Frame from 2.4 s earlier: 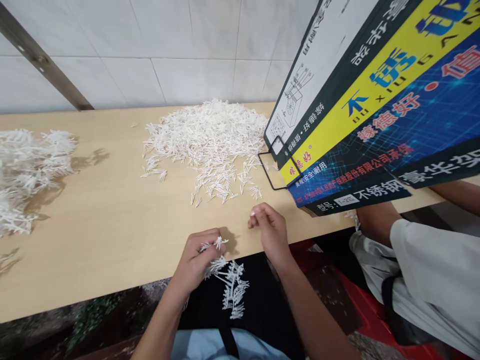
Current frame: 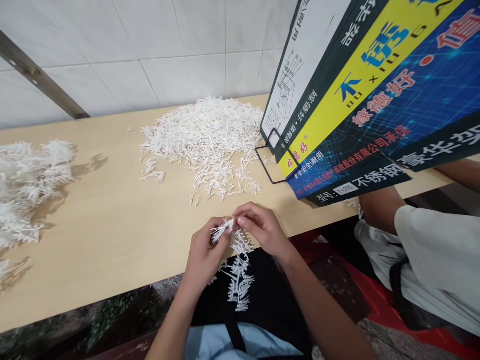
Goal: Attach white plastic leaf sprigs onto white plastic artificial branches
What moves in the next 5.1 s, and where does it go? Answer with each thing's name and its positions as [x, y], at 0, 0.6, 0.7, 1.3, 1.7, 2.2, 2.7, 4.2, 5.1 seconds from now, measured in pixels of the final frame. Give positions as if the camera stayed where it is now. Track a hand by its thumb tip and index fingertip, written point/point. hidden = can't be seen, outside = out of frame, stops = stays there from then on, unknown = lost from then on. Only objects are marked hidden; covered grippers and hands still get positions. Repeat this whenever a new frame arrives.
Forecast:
white plastic branch with leaf sprigs: [235, 262] [228, 265] [229, 266] [231, 267] [231, 268] [232, 269] [232, 270] [232, 271] [232, 263]
left hand: [231, 228]/[231, 230] [218, 224]/[215, 211] [225, 233]/[227, 217] [229, 229]/[239, 228] [237, 231]/[243, 237] [234, 232]/[234, 246] [236, 230]/[240, 240] [233, 235]/[240, 238] [226, 243]/[232, 225]
right hand: [238, 219]/[234, 217] [231, 226]/[229, 231] [232, 224]/[234, 233] [232, 225]/[231, 223] [239, 212]/[244, 226] [243, 204]/[240, 191] [239, 210]/[244, 225] [236, 209]/[226, 194] [241, 211]/[242, 214]

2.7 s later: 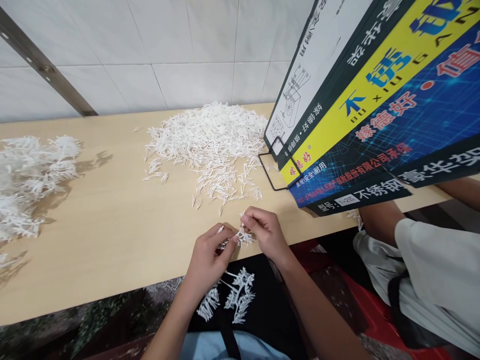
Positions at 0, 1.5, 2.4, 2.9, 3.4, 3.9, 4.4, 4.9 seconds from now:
white plastic branch with leaf sprigs: [232, 276] [231, 277] [232, 269] [234, 267] [234, 265] [231, 270] stops
left hand: [237, 236]/[240, 245] [233, 240]/[240, 244] [226, 248]/[233, 230] [242, 231]/[235, 238] [240, 228]/[231, 248] [236, 235]/[229, 254] [232, 228]/[228, 243] [233, 234]/[224, 252]
right hand: [241, 215]/[245, 230] [237, 214]/[229, 198] [243, 216]/[243, 220] [245, 215]/[246, 213] [245, 215]/[248, 211] [246, 213]/[250, 209] [232, 217]/[232, 222] [259, 195]/[255, 201]

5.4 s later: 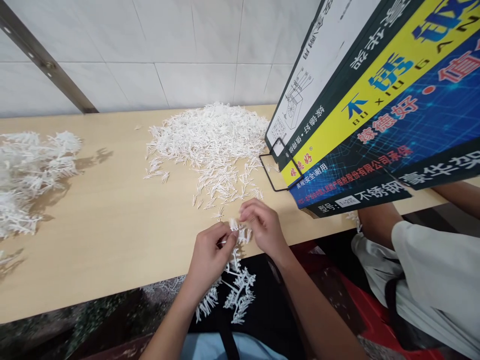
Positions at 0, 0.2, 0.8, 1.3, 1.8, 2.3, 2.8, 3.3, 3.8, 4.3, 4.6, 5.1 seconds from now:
left hand: [235, 233]/[228, 250] [234, 235]/[225, 253] [238, 230]/[235, 245] [233, 231]/[226, 250] [237, 231]/[233, 248] [232, 227]/[231, 242] [232, 226]/[233, 230] [231, 232]/[226, 244] [231, 229]/[229, 238] [228, 227]/[226, 235] [232, 226]/[233, 231] [226, 225]/[227, 229]
right hand: [248, 204]/[247, 216] [257, 197]/[252, 196] [242, 213]/[243, 224] [245, 203]/[243, 193] [238, 214]/[242, 224] [245, 201]/[244, 188] [229, 222]/[226, 222] [257, 198]/[259, 211] [233, 221]/[229, 225] [232, 219]/[225, 210] [238, 214]/[239, 221] [236, 211]/[226, 203]

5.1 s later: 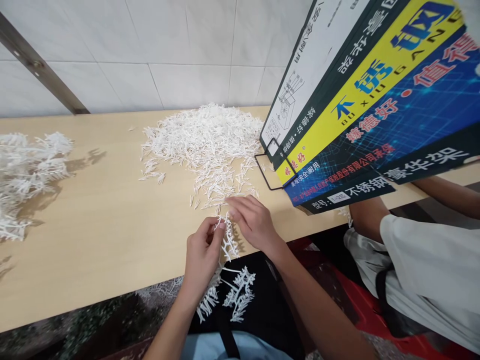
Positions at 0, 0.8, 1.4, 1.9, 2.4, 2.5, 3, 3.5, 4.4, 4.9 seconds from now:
left hand: [224, 224]/[225, 228] [224, 226]/[223, 236] [231, 229]/[232, 231] [219, 222]/[219, 225] [220, 232]/[218, 229] [219, 228]/[216, 223] [228, 229]/[218, 215] [231, 230]/[226, 219] [233, 228]/[236, 234] [233, 234]/[237, 241]
right hand: [234, 209]/[224, 202] [251, 194]/[243, 201] [250, 202]/[247, 211] [226, 230]/[222, 223] [252, 198]/[249, 198] [245, 200]/[243, 191] [229, 221]/[227, 223] [242, 206]/[242, 212] [232, 217]/[223, 211] [249, 198]/[250, 210]

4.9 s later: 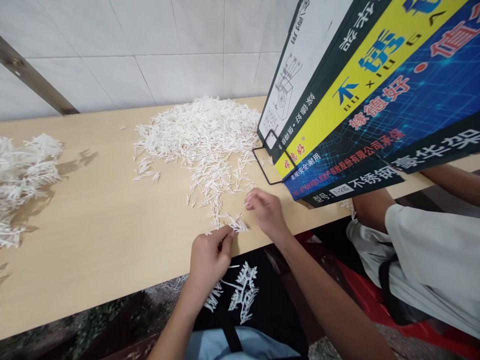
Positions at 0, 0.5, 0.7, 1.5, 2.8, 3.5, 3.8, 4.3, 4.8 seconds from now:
white plastic branch with leaf sprigs: [233, 270] [232, 271] [232, 272] [230, 271] [230, 273] [230, 273] [230, 272] [219, 288] [187, 326]
left hand: [231, 232]/[236, 238] [230, 231]/[234, 236] [230, 230]/[236, 228] [231, 228]/[236, 230] [229, 228]/[234, 229] [227, 226]/[231, 230] [232, 226]/[235, 228] [201, 230]/[203, 232] [145, 278]/[157, 270]
right hand: [246, 195]/[247, 206] [224, 225]/[222, 225] [230, 212]/[236, 223] [236, 206]/[239, 217] [231, 214]/[231, 222] [237, 212]/[229, 205] [237, 202]/[240, 212] [241, 193]/[237, 183] [224, 307]/[204, 282]

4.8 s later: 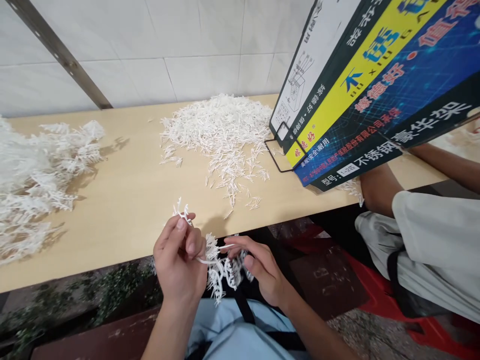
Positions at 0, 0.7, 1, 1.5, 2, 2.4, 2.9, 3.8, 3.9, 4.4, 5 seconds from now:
white plastic branch with leaf sprigs: [216, 261] [233, 275] [232, 277] [251, 258] [235, 251] [227, 247] [252, 270] [227, 241] [224, 242] [224, 242] [223, 236]
left hand: [187, 218]/[193, 218] [189, 272]/[199, 274] [184, 255]/[188, 251] [219, 242]/[224, 239] [207, 241]/[194, 227] [227, 241]/[240, 212] [223, 251]/[236, 251] [229, 226]/[232, 235] [227, 224]/[231, 233] [224, 215]/[217, 230] [220, 205]/[215, 226]
right hand: [244, 255]/[226, 239] [251, 255]/[240, 266] [257, 296]/[243, 277] [259, 249]/[248, 258] [256, 268]/[244, 270] [197, 332]/[195, 300] [271, 241]/[261, 235] [250, 197]/[249, 209] [270, 183]/[264, 194] [219, 180]/[215, 166] [220, 201]/[218, 207]

